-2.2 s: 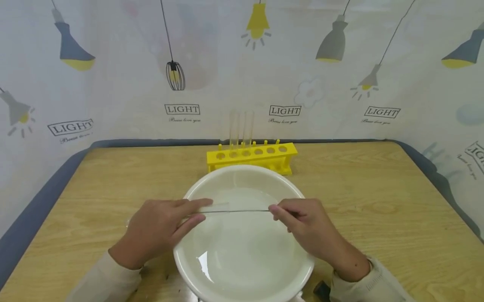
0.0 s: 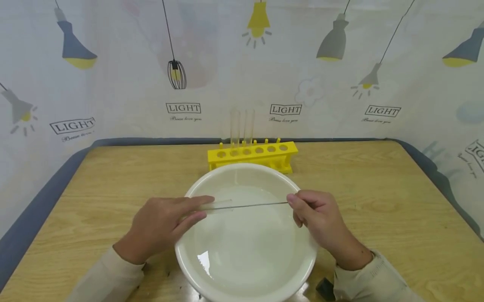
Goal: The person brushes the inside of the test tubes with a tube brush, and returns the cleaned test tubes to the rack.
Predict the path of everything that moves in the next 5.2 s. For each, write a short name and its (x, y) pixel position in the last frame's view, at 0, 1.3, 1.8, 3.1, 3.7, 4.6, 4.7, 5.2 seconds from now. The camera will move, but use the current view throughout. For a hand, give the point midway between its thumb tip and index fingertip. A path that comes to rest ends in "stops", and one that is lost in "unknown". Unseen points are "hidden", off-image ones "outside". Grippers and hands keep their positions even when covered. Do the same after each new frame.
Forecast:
wire-handled tube brush: (244, 206) (250, 201) (253, 200) stops
right hand: (294, 205) (305, 197) (306, 195) (306, 195) (308, 194) stops

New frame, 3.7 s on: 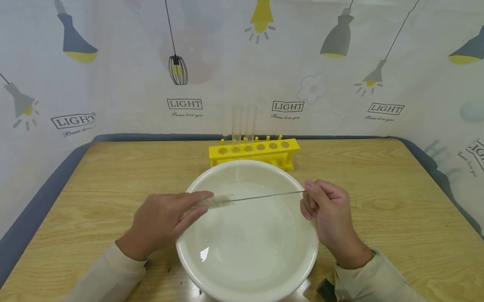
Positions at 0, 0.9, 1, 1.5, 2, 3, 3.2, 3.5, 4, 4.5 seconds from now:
wire-handled tube brush: (256, 197) (257, 197) (257, 197) (257, 197) (258, 197) (260, 196) (261, 196) (263, 195) (267, 195) (270, 193)
right hand: (310, 192) (311, 191) (311, 191) (312, 191) (311, 191) (314, 189) (315, 189) (317, 188) (322, 186) (325, 182)

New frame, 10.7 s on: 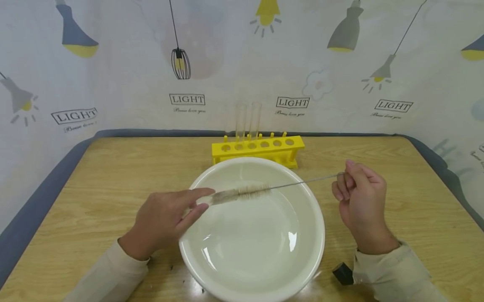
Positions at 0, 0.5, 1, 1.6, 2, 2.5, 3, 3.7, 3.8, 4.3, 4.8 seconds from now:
wire-handled tube brush: (288, 185) (291, 184) (290, 184) (288, 186) (286, 188) (284, 189) (280, 190) (269, 190) (267, 191) (259, 194) (249, 198)
right hand: (347, 173) (349, 172) (348, 172) (343, 173) (340, 173) (339, 174) (334, 177) (321, 182) (320, 184) (312, 189) (299, 200)

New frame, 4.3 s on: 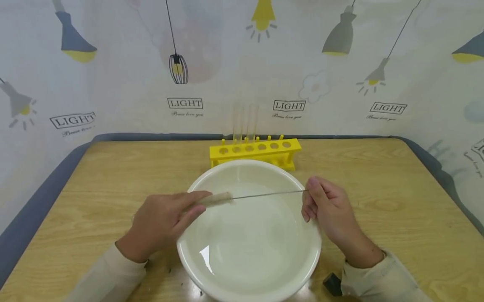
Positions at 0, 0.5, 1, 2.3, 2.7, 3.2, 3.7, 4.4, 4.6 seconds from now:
wire-handled tube brush: (256, 195) (247, 200) (244, 200) (254, 199) (258, 198) (264, 195) (268, 194) (273, 193) (273, 193)
right hand: (308, 191) (296, 202) (293, 201) (309, 196) (311, 194) (317, 190) (322, 189) (326, 187) (327, 185)

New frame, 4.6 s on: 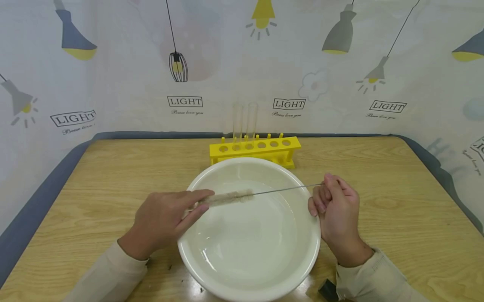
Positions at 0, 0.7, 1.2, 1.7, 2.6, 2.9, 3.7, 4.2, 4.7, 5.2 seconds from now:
wire-handled tube brush: (273, 191) (276, 191) (277, 190) (278, 190) (276, 189) (276, 189) (280, 188) stops

